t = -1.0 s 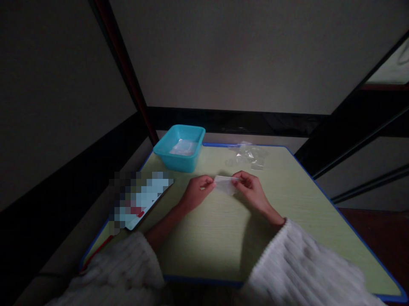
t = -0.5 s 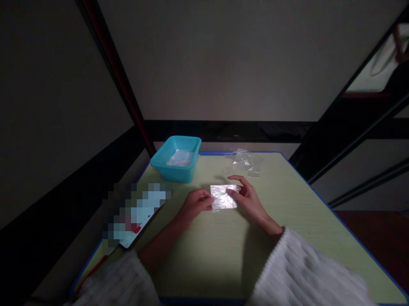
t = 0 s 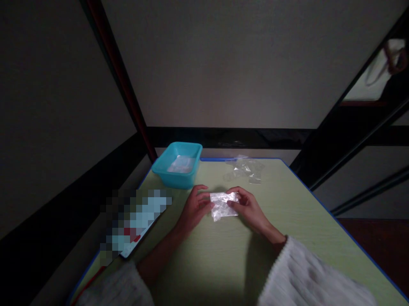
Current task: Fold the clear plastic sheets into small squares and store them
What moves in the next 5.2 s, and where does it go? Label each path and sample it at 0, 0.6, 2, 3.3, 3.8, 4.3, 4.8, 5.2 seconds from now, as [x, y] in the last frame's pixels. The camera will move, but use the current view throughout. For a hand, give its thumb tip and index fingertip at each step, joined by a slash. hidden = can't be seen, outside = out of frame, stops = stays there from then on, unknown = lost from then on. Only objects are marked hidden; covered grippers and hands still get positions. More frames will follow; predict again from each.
folded clear plastic square: [223, 206] [226, 223] [217, 195] [216, 204] stops
left hand: [217, 205]/[208, 190] [219, 223]/[223, 218] [215, 207]/[214, 190] [211, 200]/[211, 186] [201, 190]/[198, 185] [181, 178]/[175, 179] [177, 174]/[172, 178] [174, 173]/[172, 179]
right hand: [227, 203]/[228, 195] [227, 215]/[224, 210] [219, 211]/[217, 193] [221, 217]/[215, 193] stops

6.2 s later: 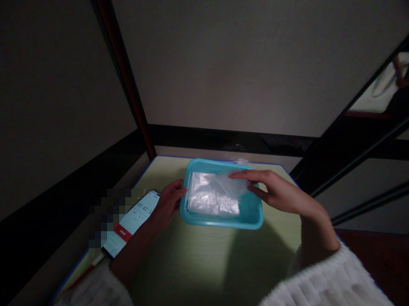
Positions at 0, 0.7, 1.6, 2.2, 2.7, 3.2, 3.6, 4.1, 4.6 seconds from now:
folded clear plastic square: [233, 186] [231, 204] [225, 202] [222, 202] [219, 201] [218, 200] [218, 200] [216, 200] [214, 198]
right hand: [251, 187]/[228, 177] [251, 208]/[230, 211] [246, 206]/[225, 211] [234, 217]/[220, 211] [232, 217]/[213, 206] [236, 212]/[218, 206] [238, 201]/[221, 199] [229, 204]/[208, 199] [231, 199]/[210, 187]

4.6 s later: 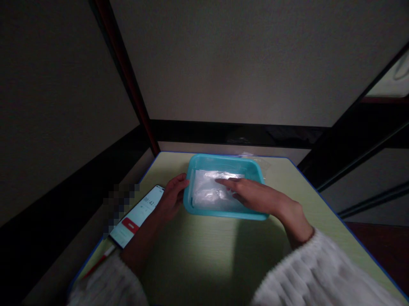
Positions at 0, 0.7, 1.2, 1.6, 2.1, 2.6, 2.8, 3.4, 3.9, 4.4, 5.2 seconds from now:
turquoise plastic basket: [226, 188] [188, 163] [181, 162] stops
clear plastic glove-shaped sheet: [249, 156] [249, 156] [249, 156] [249, 156] [249, 156] [250, 168] [247, 169] [219, 203] [208, 220] [224, 219] [233, 213]
left hand: [192, 182]/[188, 184] [170, 167]/[165, 175] [169, 166]/[164, 176] [170, 166]/[166, 176] [170, 167]/[166, 175] [162, 170]/[158, 178] [180, 179]/[171, 181] [209, 185]/[212, 190] [216, 201]/[217, 192] [216, 206]/[221, 196] [210, 191]/[205, 192]
right hand: [236, 193]/[214, 181] [255, 167]/[243, 163] [252, 174]/[242, 173] [247, 178]/[239, 175] [232, 188]/[231, 176] [234, 191]/[231, 178] [233, 192]/[229, 179] [225, 237]/[199, 214] [227, 247]/[197, 225] [243, 191]/[242, 181] [254, 185]/[258, 190]

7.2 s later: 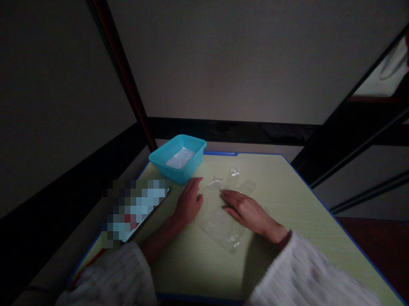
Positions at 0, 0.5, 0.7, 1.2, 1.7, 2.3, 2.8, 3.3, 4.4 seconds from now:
clear plastic glove-shaped sheet: [225, 212] [228, 213] [230, 213] [225, 227] stops
left hand: [200, 196]/[205, 181] [225, 228]/[234, 207] [225, 231]/[233, 209] [222, 223]/[227, 214] [220, 222]/[223, 205] [221, 215]/[211, 187] [218, 213]/[222, 203] [218, 212]/[211, 190] unknown
right hand: [225, 209]/[219, 198] [230, 200]/[224, 188] [235, 196]/[228, 184] [239, 194]/[229, 185] [230, 198]/[220, 196] [225, 199]/[219, 191] [224, 200]/[219, 191] [224, 201]/[221, 190] [234, 193]/[234, 179]

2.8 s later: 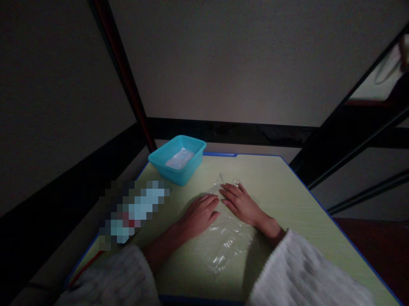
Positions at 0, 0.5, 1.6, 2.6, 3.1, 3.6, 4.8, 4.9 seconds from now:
clear plastic glove-shaped sheet: [224, 227] [223, 226] [225, 225] [230, 208] [224, 208] [224, 207] [230, 214] [231, 214]
left hand: [217, 213]/[221, 204] [218, 212]/[210, 191] unknown
right hand: [224, 201]/[218, 192] [223, 202]/[220, 191] [233, 194]/[233, 180] [242, 190]/[243, 179] [234, 240]/[223, 193] [237, 247]/[229, 195] [233, 219]/[228, 190] [234, 214]/[230, 189]

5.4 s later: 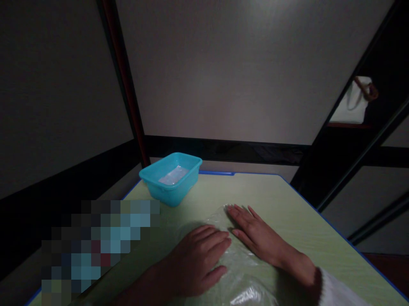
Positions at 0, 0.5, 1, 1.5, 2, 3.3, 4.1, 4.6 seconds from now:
clear plastic glove-shaped sheet: [232, 255] [229, 261] [228, 261] [226, 256] [223, 247] [228, 246] [227, 239] [227, 240]
left hand: [225, 271]/[233, 246] [230, 236]/[229, 210] [225, 238]/[226, 214] [211, 235]/[215, 213] [196, 220]/[198, 204] [219, 238]/[215, 214] [230, 249]/[226, 219] [231, 250]/[226, 221]
right hand: [231, 232]/[225, 210] [234, 227]/[226, 210] [233, 227]/[227, 210] [232, 225]/[227, 206] [244, 213]/[239, 199] [238, 217]/[237, 201] [227, 226]/[224, 208] [233, 229]/[230, 209]

